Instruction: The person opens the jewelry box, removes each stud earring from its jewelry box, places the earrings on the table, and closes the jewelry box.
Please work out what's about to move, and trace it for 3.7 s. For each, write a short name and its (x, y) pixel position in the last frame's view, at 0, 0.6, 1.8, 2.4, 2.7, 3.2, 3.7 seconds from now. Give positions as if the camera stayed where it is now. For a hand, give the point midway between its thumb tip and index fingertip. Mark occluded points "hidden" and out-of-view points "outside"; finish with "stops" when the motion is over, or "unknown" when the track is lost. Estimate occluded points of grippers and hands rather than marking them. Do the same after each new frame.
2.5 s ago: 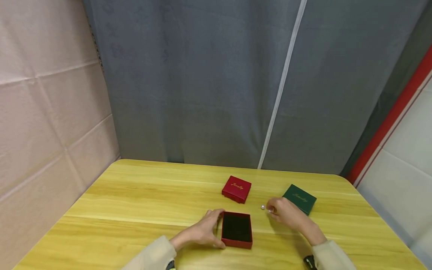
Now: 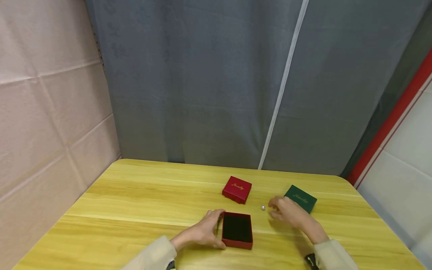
right hand: (270, 213) (255, 209) (241, 191) (242, 189) (242, 189) (240, 196) (241, 197)

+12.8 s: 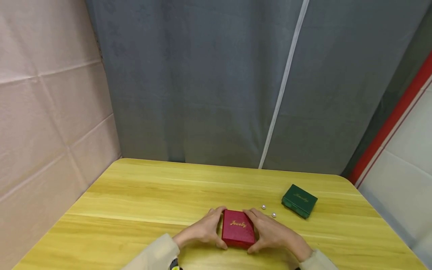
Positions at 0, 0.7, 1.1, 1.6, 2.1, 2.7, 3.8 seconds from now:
red jewelry box base: (238, 245) (237, 245) (236, 245) (236, 245) (235, 245) (235, 244) (229, 220)
red jewelry box lid: (238, 227) (237, 228) (237, 227) (236, 227) (236, 227) (236, 227) (229, 205)
left hand: (227, 229) (226, 230) (226, 230) (226, 230) (226, 231) (225, 229) (220, 208)
right hand: (244, 232) (246, 232) (245, 233) (245, 234) (245, 234) (245, 232) (238, 207)

